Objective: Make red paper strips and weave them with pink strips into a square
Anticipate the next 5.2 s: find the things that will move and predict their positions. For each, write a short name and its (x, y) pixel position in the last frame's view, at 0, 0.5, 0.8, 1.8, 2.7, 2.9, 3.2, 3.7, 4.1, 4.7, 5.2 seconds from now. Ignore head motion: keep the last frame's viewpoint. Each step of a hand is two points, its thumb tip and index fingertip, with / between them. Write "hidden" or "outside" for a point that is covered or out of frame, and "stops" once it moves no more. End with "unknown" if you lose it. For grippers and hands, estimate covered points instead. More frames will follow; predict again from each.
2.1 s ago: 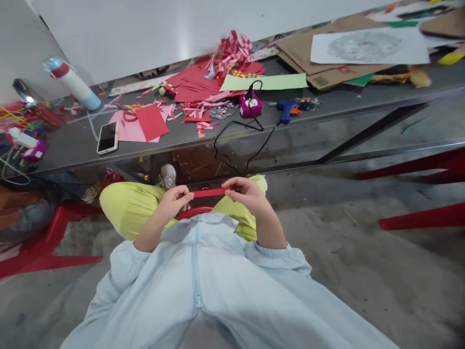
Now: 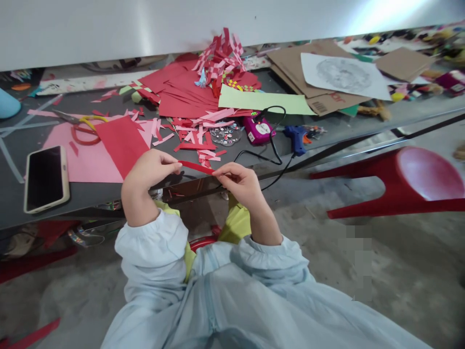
folded red paper strip: (196, 167) (193, 182) (187, 181) (183, 162) (214, 139) (215, 139) (214, 141) (225, 144) (223, 154) (225, 147) (212, 133)
folded red paper strip: (197, 146) (197, 146) (188, 146) (227, 148) (246, 161) (248, 162) (247, 163) (233, 169) (232, 171) (237, 171) (247, 171)
left hand: (182, 168)/(179, 176) (177, 184)/(175, 186) (173, 184)/(171, 187) (166, 163)/(164, 165) (189, 136)/(189, 136) (189, 135)/(189, 135) (187, 135)/(190, 135) (201, 144)/(201, 145) (216, 161)/(214, 157) (205, 151)/(204, 155) (192, 141)/(192, 144)
right hand: (219, 177)/(214, 176) (204, 145)/(199, 145) (190, 145)/(190, 144) (221, 139)/(223, 131) (252, 156)/(250, 149) (254, 156)/(253, 150) (253, 160)/(251, 147) (240, 168)/(234, 152) (238, 163)/(235, 156) (243, 165)/(243, 152) (251, 164)/(252, 154)

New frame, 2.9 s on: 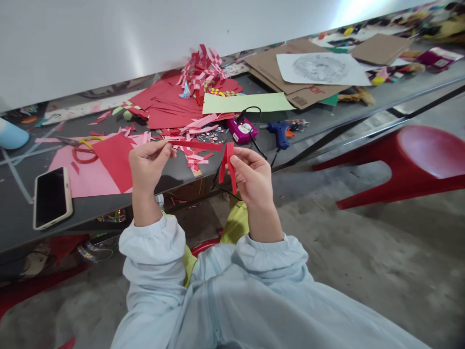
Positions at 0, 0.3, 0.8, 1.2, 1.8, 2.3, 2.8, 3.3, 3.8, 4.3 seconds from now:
folded red paper strip: (195, 145) (196, 147) (205, 149) (205, 158) (206, 152) (193, 141) (160, 136) (147, 133) (158, 140) (162, 143)
folded red paper strip: (228, 163) (227, 164) (213, 172) (213, 174) (219, 173) (229, 172) (220, 163) (195, 152) (187, 154) (188, 156)
left hand: (171, 145)/(173, 145) (170, 145)/(173, 145) (183, 152)/(185, 152) (199, 165)/(199, 162) (188, 157)/(189, 161) (175, 150)/(177, 152) (148, 147)/(151, 150) (138, 144)/(142, 150) (148, 150)/(151, 154) (151, 151)/(153, 155)
right hand: (231, 157)/(231, 151) (230, 160)/(229, 149) (218, 170)/(215, 155) (217, 165)/(216, 159) (222, 166)/(224, 154) (230, 164)/(232, 155) (221, 155)/(226, 146) (200, 147)/(196, 140) (194, 141)/(189, 137) (204, 134)/(198, 127)

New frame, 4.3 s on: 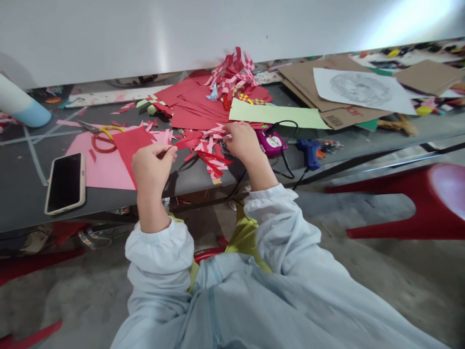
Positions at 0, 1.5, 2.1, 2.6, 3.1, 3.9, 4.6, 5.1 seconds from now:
folded red paper strip: (187, 142) (166, 130) (203, 144) (216, 144) (230, 158) (233, 160) (243, 161) (243, 157)
folded pink paper strip: (227, 133) (241, 161) (222, 188) (261, 179) (270, 162) (249, 177) (234, 181) (230, 175)
left hand: (175, 149)/(176, 153) (150, 143)/(155, 146) (184, 148)/(184, 150) (195, 151)/(199, 149) (211, 160)/(215, 156) (217, 163)/(220, 161) (223, 170)/(221, 166) (220, 164)/(214, 163)
right hand: (228, 138)/(222, 130) (227, 152)/(227, 136) (221, 194)/(224, 194) (260, 181)/(254, 182) (293, 182)/(277, 183) (255, 169)/(248, 170) (234, 168)/(227, 176) (230, 173)/(230, 170)

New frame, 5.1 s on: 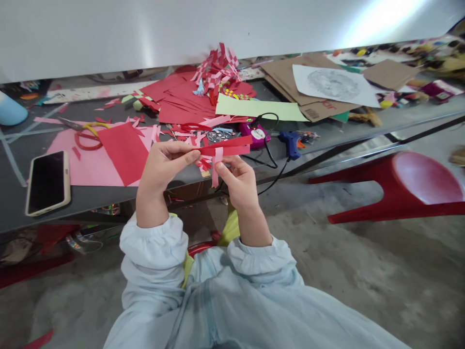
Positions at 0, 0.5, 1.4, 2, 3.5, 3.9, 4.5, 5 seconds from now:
folded red paper strip: (226, 147) (231, 137) (216, 153) (225, 155) (232, 160) stops
folded pink paper strip: (217, 167) (224, 162) (204, 184) (208, 183) (210, 176) (210, 174) (210, 180) (213, 184)
left hand: (205, 155)/(200, 155) (215, 159)/(208, 156) (217, 161)/(210, 164) (213, 142)/(212, 158) (216, 164)/(210, 166) (219, 168)/(209, 166) (219, 166)/(207, 168) (218, 169)/(208, 171)
right hand: (215, 164)/(216, 163) (217, 153)/(219, 157) (198, 184)/(204, 189) (198, 173)/(197, 181) (221, 157)/(222, 163) (220, 158)/(221, 163) (219, 159)/(219, 164) (218, 159)/(219, 168)

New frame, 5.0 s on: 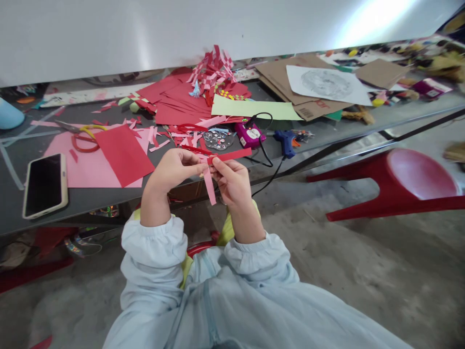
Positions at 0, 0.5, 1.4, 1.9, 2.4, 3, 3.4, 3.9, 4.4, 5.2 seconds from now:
folded red paper strip: (228, 156) (209, 147) (208, 148) (180, 137) (162, 127) (160, 130) (160, 130) (161, 132) (163, 133) (224, 155)
folded pink paper strip: (209, 183) (204, 173) (196, 169) (180, 162) (168, 151) (163, 155) (163, 156) (164, 155) (166, 157) (201, 171)
folded pink paper strip: hidden hidden hidden hidden hidden hidden hidden (207, 124) (204, 113) (264, 157)
left hand: (213, 169)/(204, 171) (206, 160)/(196, 164) (201, 156)/(191, 161) (173, 144)/(169, 151) (155, 138)/(156, 141) (153, 143)/(154, 146) (153, 144)/(155, 146) (155, 143)/(156, 145) (157, 143)/(157, 147) (205, 161)/(201, 162)
right hand: (213, 159)/(214, 167) (207, 165)/(203, 167) (194, 175)/(191, 184) (183, 175)/(190, 186) (211, 140)/(212, 143) (215, 130)/(210, 128) (213, 126)/(208, 124) (219, 119)/(215, 115) (209, 117)/(207, 113) (262, 161)/(261, 158)

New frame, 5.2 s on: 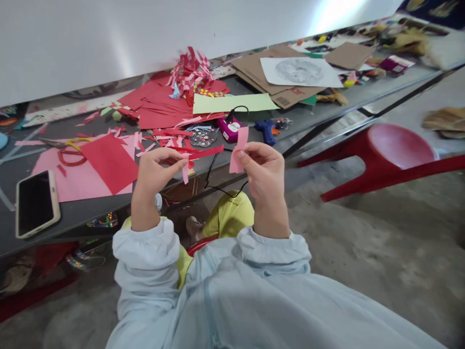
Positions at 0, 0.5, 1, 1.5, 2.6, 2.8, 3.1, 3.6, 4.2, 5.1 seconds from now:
folded red paper strip: (205, 153) (208, 158) (211, 162) (212, 164) (217, 175) (219, 174) (215, 173) (218, 170) (213, 158) (217, 151)
folded pink paper strip: (185, 171) (184, 177) (185, 178) (185, 180) (190, 182) (190, 183) (190, 183) (190, 180) (189, 175) (195, 178)
folded pink paper strip: (239, 150) (250, 147) (245, 151) (232, 153) (208, 164) (206, 167) (206, 171) (202, 172) (193, 168) (200, 175)
left hand: (188, 161)/(185, 162) (190, 161)/(186, 159) (191, 164)/(189, 162) (193, 165)/(189, 163) (204, 172)/(198, 169) (202, 171)/(199, 169) (202, 172)/(200, 171) (203, 171)/(198, 170) (196, 162)/(190, 161) (200, 157)/(191, 156)
right hand: (236, 153)/(238, 151) (244, 154)/(246, 157) (235, 156)/(239, 157) (227, 159)/(230, 160) (209, 169)/(207, 166) (207, 169)/(206, 163) (206, 167)/(206, 165) (206, 167)/(202, 168) (218, 160)/(217, 149) (197, 171)/(198, 177)

